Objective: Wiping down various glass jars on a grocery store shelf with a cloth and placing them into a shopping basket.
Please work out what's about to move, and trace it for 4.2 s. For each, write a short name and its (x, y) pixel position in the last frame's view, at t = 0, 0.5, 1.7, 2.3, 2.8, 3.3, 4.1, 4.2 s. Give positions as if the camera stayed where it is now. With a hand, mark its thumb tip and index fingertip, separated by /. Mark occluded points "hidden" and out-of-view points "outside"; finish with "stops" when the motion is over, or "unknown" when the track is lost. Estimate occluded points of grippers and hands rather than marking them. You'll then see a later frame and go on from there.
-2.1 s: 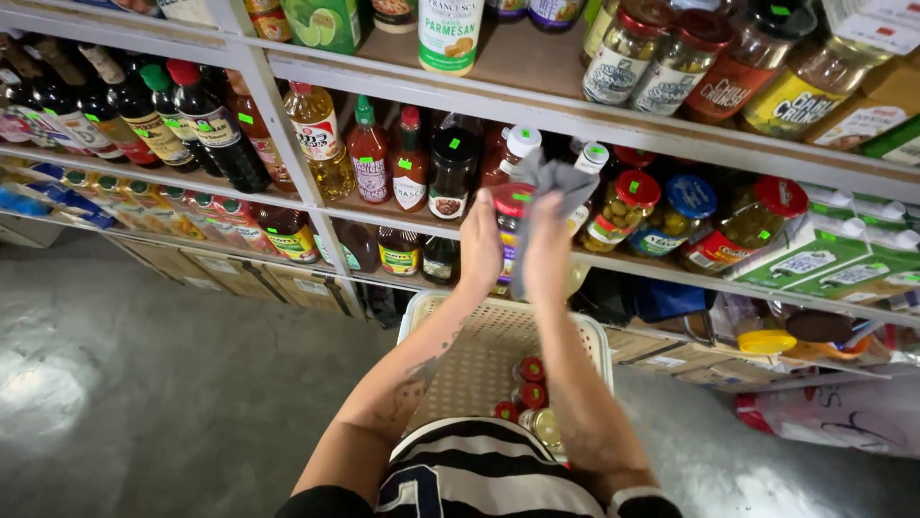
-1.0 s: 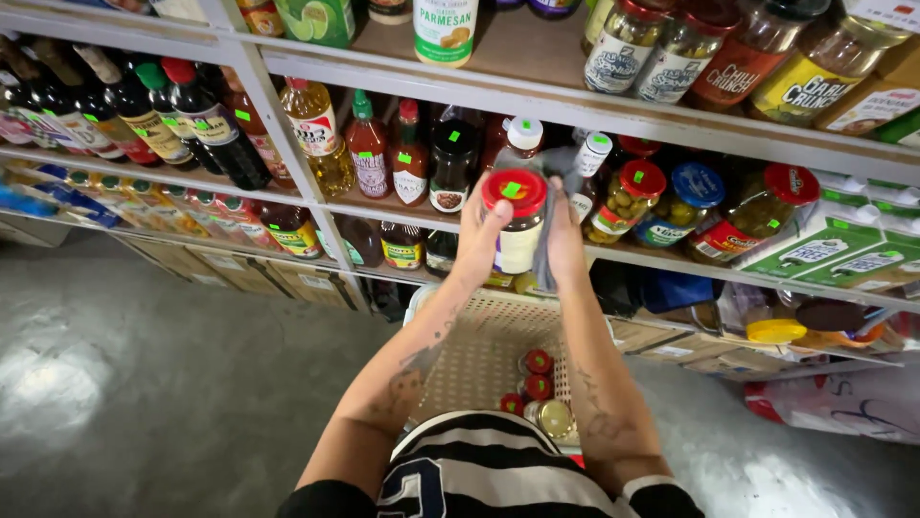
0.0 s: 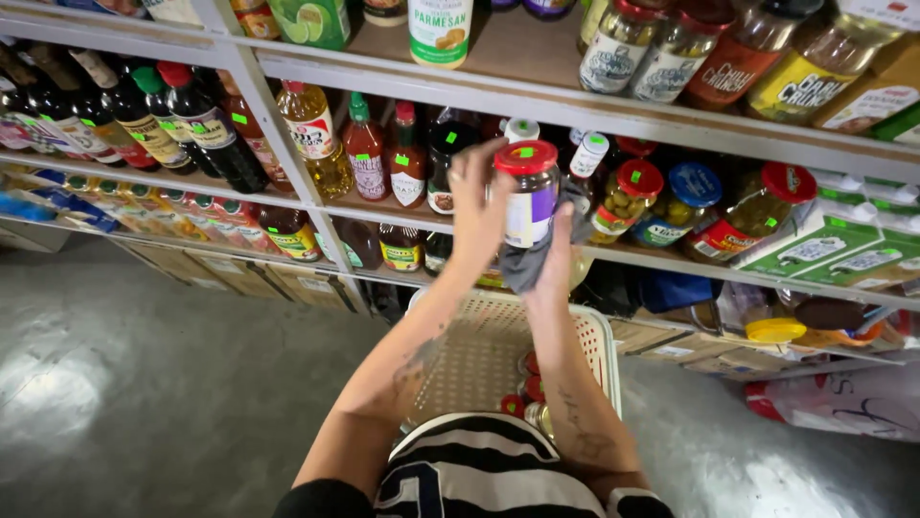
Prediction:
gray cloth: (535, 256) (581, 220) (513, 200) (554, 208) (557, 233) (530, 284) (531, 276) (566, 221)
red-lidded jar with purple label: (526, 194) (523, 206) (495, 254) (514, 233) (516, 211) (525, 217) (537, 205) (513, 202)
left hand: (518, 178)/(504, 152) (486, 167)/(527, 176) (483, 187)/(511, 205) (479, 184)/(513, 195) (508, 188)/(507, 177) (501, 180)/(500, 158) (521, 185)/(511, 157) (525, 188)/(506, 170)
right hand: (567, 210)/(546, 191) (593, 222)/(583, 198) (500, 209)/(526, 164) (548, 205)/(527, 188) (551, 219)/(538, 227) (559, 212)/(522, 194) (577, 213)/(556, 195) (549, 213)/(552, 200)

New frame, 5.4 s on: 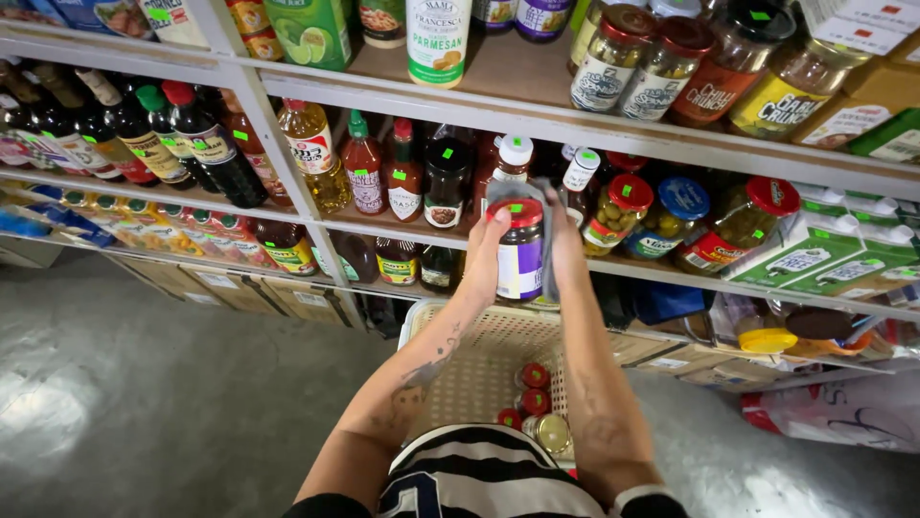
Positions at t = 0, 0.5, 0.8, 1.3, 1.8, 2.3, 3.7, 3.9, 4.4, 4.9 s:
gray cloth: (529, 199) (534, 295) (559, 230) (569, 210) (524, 97) (527, 104) (526, 91) (526, 95) (529, 30) (561, 337)
red-lidded jar with purple label: (517, 249) (510, 236) (512, 209) (542, 165) outside outside outside outside (542, 6) (542, 6)
left hand: (495, 210)/(508, 211) (489, 197)/(503, 186) (518, 206)/(508, 185) (539, 166)/(527, 102) (526, 45)/outside (521, 46)/(464, 20) (522, 12)/(478, 22) (521, 13)/(480, 26) (522, 43)/(484, 54) (552, 323)/(547, 316)
right hand: (556, 193)/(531, 202) (548, 227)/(520, 214) (529, 232)/(550, 202) (512, 220)/(553, 149) (495, 36)/outside (530, 15)/(526, 24) (520, 16)/(521, 17) (526, 14)/(523, 26) (530, 45)/(527, 48) (555, 323)/(571, 304)

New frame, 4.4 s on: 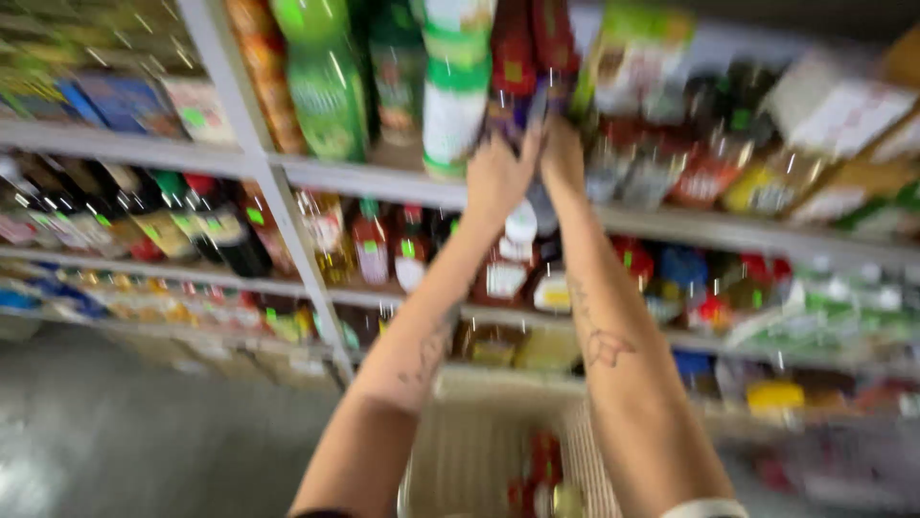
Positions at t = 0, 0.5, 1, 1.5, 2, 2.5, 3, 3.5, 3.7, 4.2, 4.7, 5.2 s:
gray cloth: (538, 122) (580, 401) (562, 466) (564, 450) (581, 411) (571, 334) (569, 306) (628, 351) (624, 341) (614, 282) (617, 336) (628, 291)
red-lidded jar with purple label: (543, 446) (543, 446) (543, 446) (558, 446) (552, 417) (549, 379) (545, 333) (592, 316) (609, 296) (569, 281) (593, 296) (588, 299)
left hand: (536, 138)/(501, 144) (571, 387)/(565, 379) (537, 489)/(539, 483) (537, 477)/(529, 467) (564, 451)/(544, 405) (563, 339)/(556, 305) (541, 320)/(528, 299) (583, 303)/(575, 276) (610, 294)/(585, 260) (569, 281)/(574, 279) (577, 259)/(564, 246) (584, 273)/(566, 254)
right hand: (539, 134)/(535, 136) (574, 386)/(587, 367) (557, 436)/(574, 422) (561, 454)/(567, 425) (573, 430)/(574, 387) (587, 333)/(619, 296) (579, 301)/(599, 275) (633, 303)/(615, 282) (650, 302)/(626, 287) (618, 285)/(627, 249) (631, 295)/(604, 277) (636, 262)/(602, 250)

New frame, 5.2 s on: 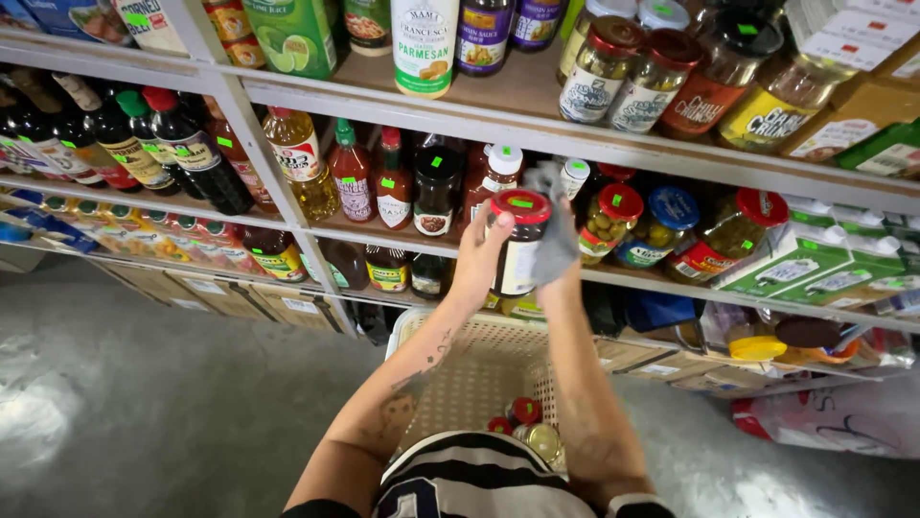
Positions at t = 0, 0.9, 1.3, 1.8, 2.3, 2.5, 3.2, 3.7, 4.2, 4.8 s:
gray cloth: (555, 233) (537, 224) (537, 241) (533, 206) (540, 239) (525, 264) (543, 279) (544, 205) (547, 269) (548, 234)
red-lidded jar with purple label: (517, 240) (508, 249) (504, 250) (500, 228) (508, 241) (493, 221) (508, 252) (514, 254) (508, 242) (510, 244)
left hand: (506, 214)/(500, 198) (498, 223)/(503, 207) (485, 220)/(501, 221) (505, 217)/(508, 202) (482, 216)/(487, 209) (457, 209)/(484, 199) (490, 223)/(507, 212) (507, 227)/(509, 211) (484, 209)/(502, 195) (489, 220)/(510, 223)
right hand: (561, 206)/(536, 195) (538, 217)/(545, 199) (534, 225)/(533, 189) (528, 225)/(556, 186) (547, 220)/(538, 201) (535, 233)/(528, 209) (550, 229)/(525, 222) (546, 223)/(551, 183) (549, 232)/(532, 208) (539, 215)/(538, 195)

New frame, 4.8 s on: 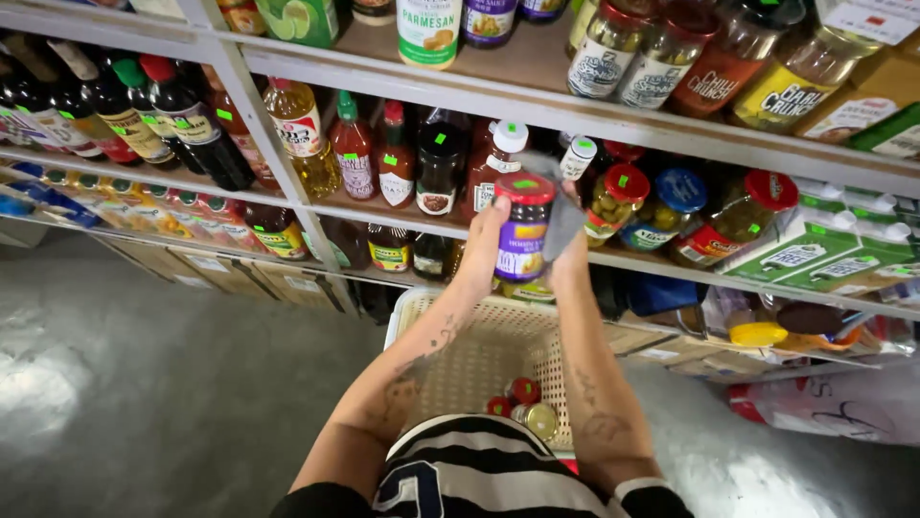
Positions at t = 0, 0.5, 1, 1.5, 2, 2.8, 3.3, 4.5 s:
gray cloth: (561, 216) (525, 257) (514, 207) (547, 221) (514, 258) (517, 207) (523, 179) (563, 130)
red-lidded jar with purple label: (522, 226) (504, 211) (498, 236) (508, 220) (506, 202) (491, 267) (501, 270) (589, 68)
left hand: (500, 200)/(522, 204) (493, 209)/(491, 178) (519, 229)/(505, 191) (487, 195)/(504, 186) (492, 204)/(474, 173) (481, 215)/(508, 219) (491, 209)/(504, 222) (566, 126)/(550, 3)
right hand: (552, 196)/(551, 175) (542, 224)/(516, 213) (525, 207)/(519, 190) (543, 208)/(547, 180) (539, 230)/(514, 216) (483, 231)/(499, 191) (488, 220)/(492, 185) (526, 118)/(628, 38)

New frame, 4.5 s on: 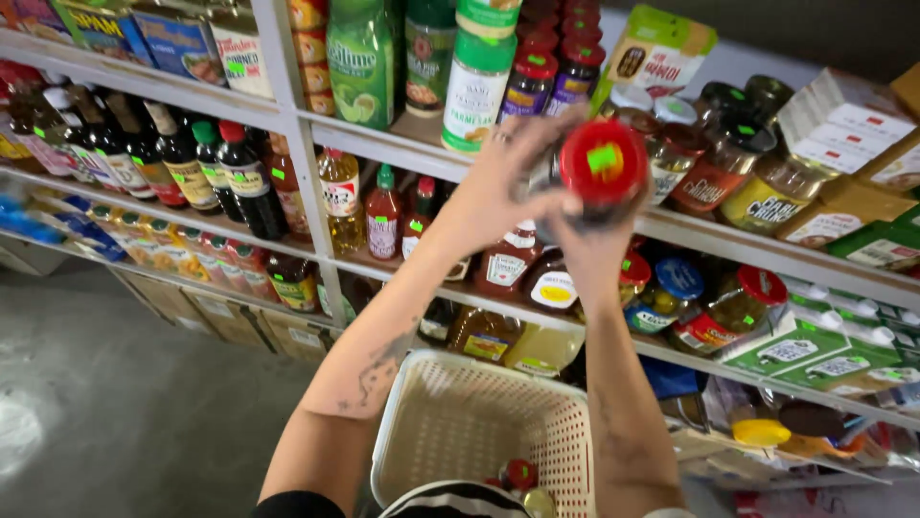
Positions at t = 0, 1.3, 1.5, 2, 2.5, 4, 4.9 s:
gray cloth: (575, 219) (559, 154) (554, 155) (554, 155) (563, 237) (541, 438) (554, 310)
red-lidded jar with purple label: (599, 173) (530, 92) (530, 90) (534, 85) hidden hidden (567, 152)
red-lidded jar with purple label: (519, 475) (519, 475) (519, 475) (519, 475) (519, 475) (523, 434) (531, 300)
left hand: (580, 216)/(572, 124) (529, 137)/(497, 105) (526, 137)/(499, 113) (525, 137)/(503, 121) unknown
right hand: (544, 206)/(631, 153) (550, 125)/(568, 118) (537, 135)/(554, 120) (536, 135)/(562, 122) (556, 228)/(597, 212) (534, 457)/(532, 417) (533, 333)/(563, 297)

